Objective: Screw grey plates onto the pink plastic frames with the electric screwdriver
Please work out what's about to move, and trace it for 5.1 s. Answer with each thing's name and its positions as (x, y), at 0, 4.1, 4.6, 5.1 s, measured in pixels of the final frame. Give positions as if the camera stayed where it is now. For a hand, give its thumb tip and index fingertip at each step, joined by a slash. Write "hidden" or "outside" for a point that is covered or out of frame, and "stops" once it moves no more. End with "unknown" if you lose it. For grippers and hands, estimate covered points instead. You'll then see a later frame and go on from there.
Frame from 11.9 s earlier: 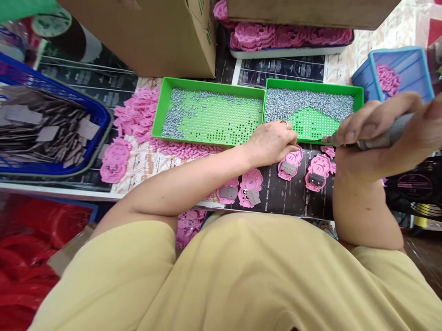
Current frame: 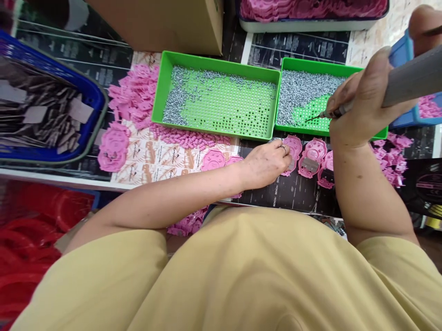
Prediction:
grey electric screwdriver: (394, 86) hidden (389, 166) (418, 87)
left hand: (283, 163)/(283, 162) (284, 157)/(282, 160) (296, 165)/(292, 160) (298, 170)/(299, 168)

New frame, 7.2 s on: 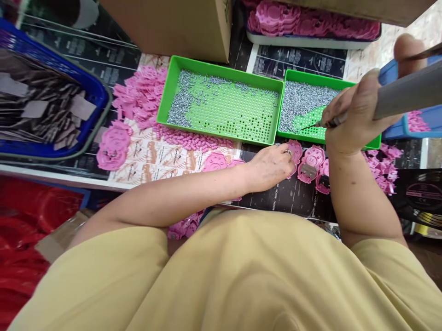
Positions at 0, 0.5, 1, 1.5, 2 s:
grey electric screwdriver: (394, 98) (382, 109) (394, 148) (398, 204) (394, 210)
left hand: (284, 165)/(282, 168) (299, 130)/(297, 127) (293, 142)/(286, 145) (291, 177)/(284, 174) (283, 172)/(284, 174)
right hand: (368, 76)/(398, 51) (384, 72)/(385, 55) outside/(381, 149) (434, 203)/(364, 207) (368, 189)/(342, 203)

